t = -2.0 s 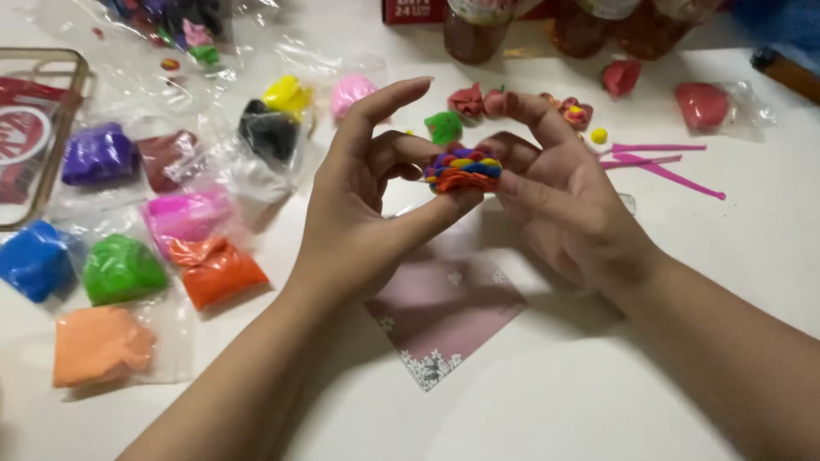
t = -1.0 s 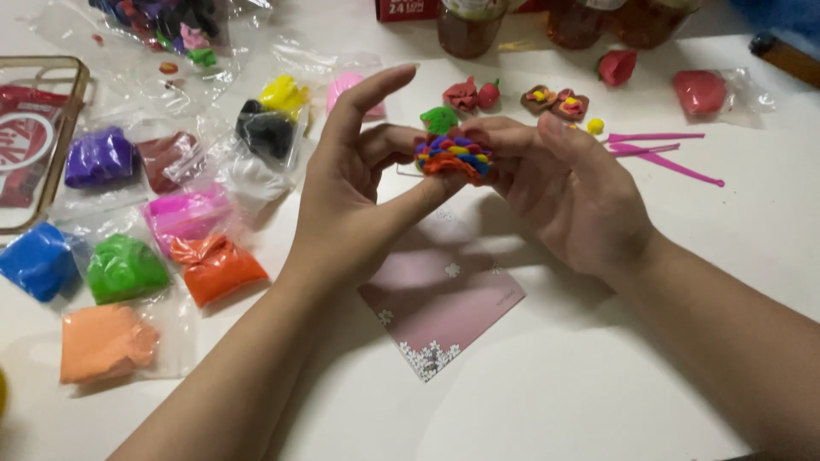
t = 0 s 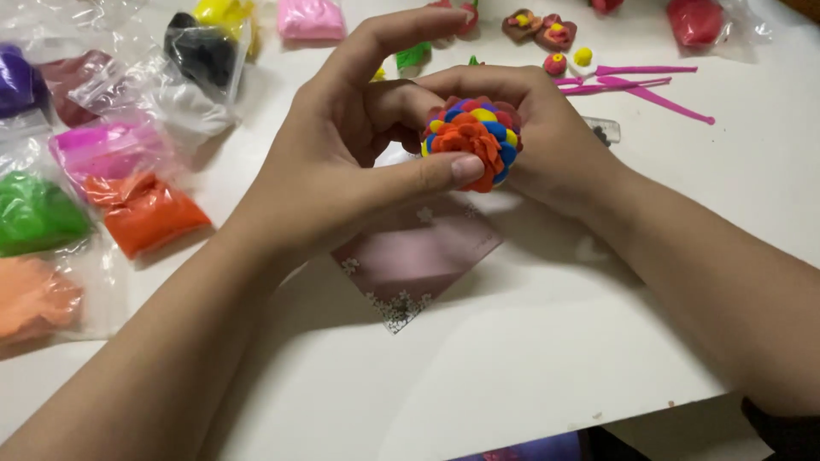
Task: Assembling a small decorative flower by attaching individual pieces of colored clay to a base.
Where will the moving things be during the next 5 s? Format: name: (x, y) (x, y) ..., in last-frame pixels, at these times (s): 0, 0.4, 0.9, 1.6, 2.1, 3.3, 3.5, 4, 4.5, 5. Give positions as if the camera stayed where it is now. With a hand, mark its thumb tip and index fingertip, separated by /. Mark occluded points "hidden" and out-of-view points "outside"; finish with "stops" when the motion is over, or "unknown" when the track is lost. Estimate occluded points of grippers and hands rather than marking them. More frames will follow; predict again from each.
multicolored clay flower: (471, 143) (468, 128) (461, 135) (457, 125) (457, 94) (427, 88) (424, 89) (425, 94) (422, 91) (430, 101)
left hand: (478, 170)/(467, 22) (466, 153)/(453, 13) (465, 154)/(458, 30) (443, 156)/(471, 33) (422, 97)/(457, 23) (422, 116)/outside (423, 112)/outside (421, 117)/outside (426, 107)/outside (415, 111)/(443, 10)
right hand: (430, 155)/(409, 109) (426, 150)/(449, 140) (458, 70)/(443, 115) (494, 29)/(491, 35) (507, 13)/outside (521, 8)/(512, 39) (519, 4)/(511, 33) outside/(514, 49) (507, 16)/(504, 28) (504, 15)/(496, 22)

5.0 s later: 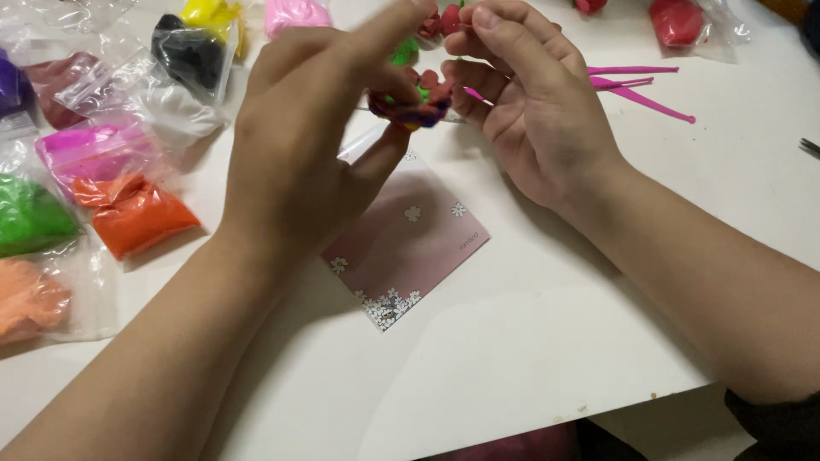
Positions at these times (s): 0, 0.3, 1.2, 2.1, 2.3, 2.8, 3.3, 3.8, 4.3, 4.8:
multicolored clay flower: (411, 101) (431, 124) (414, 98) (392, 104) (388, 101) (397, 122) (395, 121) (403, 127) (400, 120) (393, 93)
left hand: (397, 111)/(420, 13) (416, 86)/(460, 56) (423, 117)/(425, 80) (387, 90)/(400, 87) (383, 83)/(392, 83) (400, 93)/(387, 118) (388, 108)/(400, 100) (403, 106)/(398, 113) (405, 101)/(399, 103) (395, 95)/(393, 71)
right hand: (483, 16)/(476, 23) (437, 70)/(418, 22) (425, 84)/(434, 12) (451, 47)/(446, 32) (428, 84)/(430, 62) (421, 98)/(419, 89) (418, 97)/(413, 92) (418, 98)/(414, 90) (451, 70)/(429, 38) (449, 27)/(381, 66)

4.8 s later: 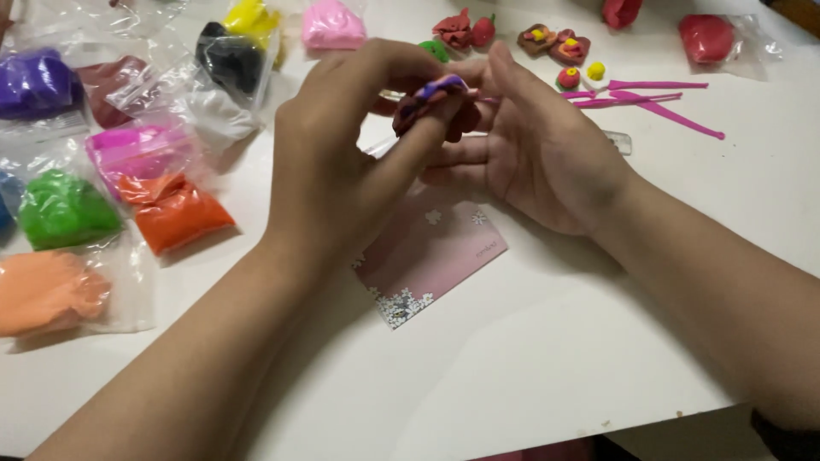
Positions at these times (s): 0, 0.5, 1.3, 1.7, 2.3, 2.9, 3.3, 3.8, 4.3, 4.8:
multicolored clay flower: (436, 108) (481, 140) (482, 79) (456, 106) (400, 87) (387, 123) (381, 130) (381, 130) (378, 127) (472, 35)
left hand: (439, 110)/(440, 87) (486, 151)/(481, 121) (417, 101)/(417, 13) (464, 169)/(473, 44) (436, 117)/(404, 41) (421, 144)/(376, 98) (383, 33)/(346, 3) outside outside (363, 46)/(407, 30)
right hand: (494, 46)/(420, 80) (476, 79)/(446, 127) (491, 67)/(483, 17) (469, 96)/(465, 43) (491, 52)/(457, 49) outside outside (435, 128)/(439, 77) (369, 164)/(371, 72) (447, 81)/outside

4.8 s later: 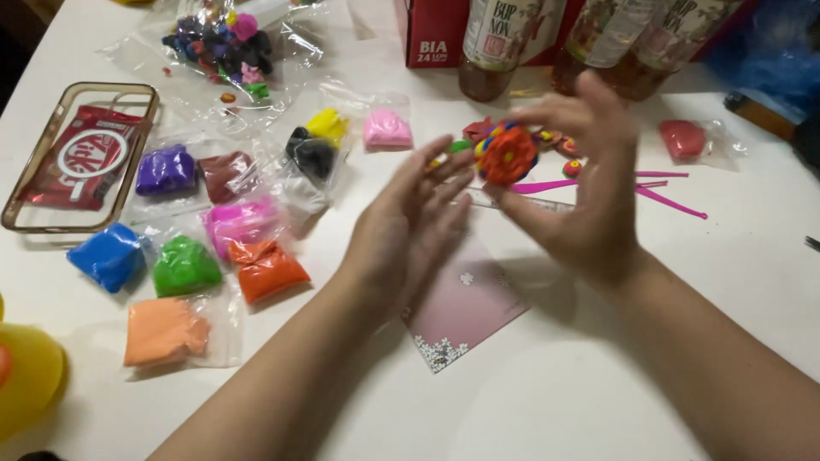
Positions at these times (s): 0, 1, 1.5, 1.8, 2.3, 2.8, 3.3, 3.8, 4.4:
multicolored clay flower: (505, 154) (479, 186) (510, 149) (633, 117) (543, 189) stops
left hand: (423, 155)/(450, 139) (431, 156)/(480, 152) (395, 143)/(436, 132) (366, 131)/(391, 116) (375, 145)/(386, 128) (425, 151)/(430, 134) (449, 186)/(451, 201) (442, 183)/(440, 192) (376, 119)/(348, 134)
right hand: (486, 182)/(582, 84) (466, 216)/(522, 125) (490, 182)/(546, 98) (608, 143)/(656, 81) (532, 220)/(541, 164) (557, 168)/(555, 133) (488, 166)/(470, 153) (550, 121)/(517, 189) (529, 173)/(482, 221)

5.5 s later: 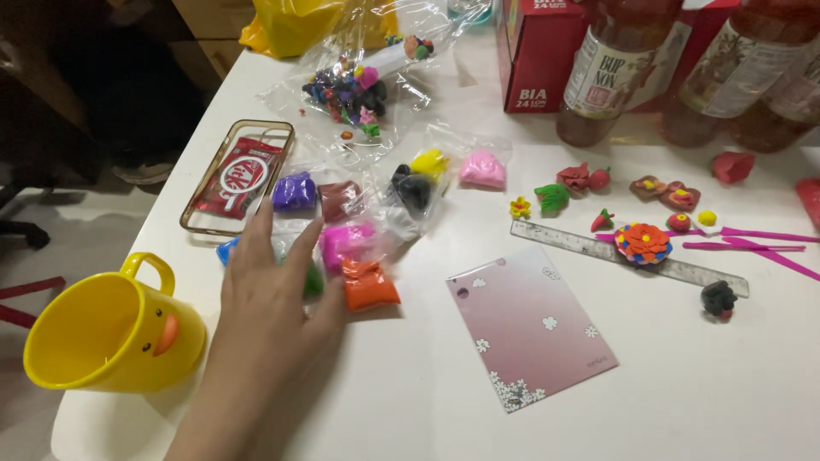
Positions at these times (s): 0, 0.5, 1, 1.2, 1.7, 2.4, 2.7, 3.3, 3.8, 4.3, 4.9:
bag of magenta clay: (348, 243) (347, 227) (334, 184) (532, 254) (547, 237) (547, 236) (541, 233) (539, 225) (538, 225) (546, 230) (570, 240)
bag of red clay: (810, 200) (705, 166) (452, 248) stops
left hand: (336, 284)/(324, 216) (336, 237)/(340, 208) (325, 203)/(361, 183) (518, 235)/(519, 235) (536, 209)/(530, 200) (597, 247)/(564, 268) (583, 250)/(571, 256) (568, 243)/(565, 242) (578, 236)/(565, 243) (574, 252)/(557, 274) (608, 270)/(550, 263)

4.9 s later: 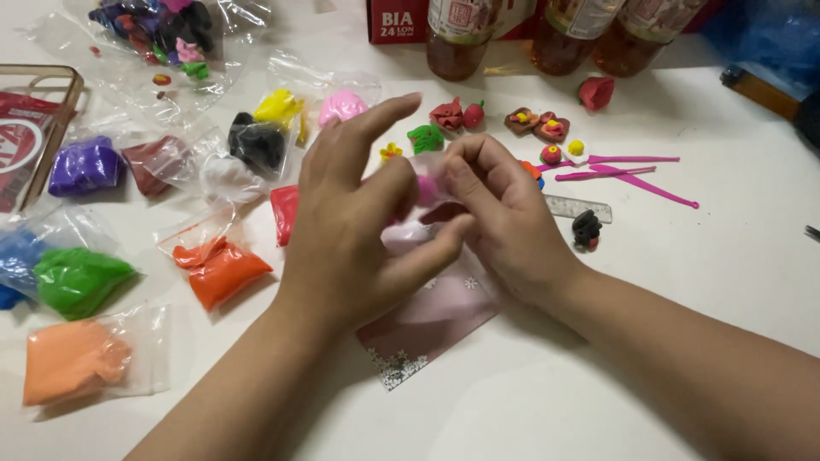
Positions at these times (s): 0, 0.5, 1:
bag of magenta clay: (420, 188) (403, 174) (387, 175)
left hand: (463, 218)/(398, 219) (424, 187)/(393, 120) outside
right hand: (450, 162)/(448, 175) (451, 171)/(444, 149) (433, 187)/(421, 157)

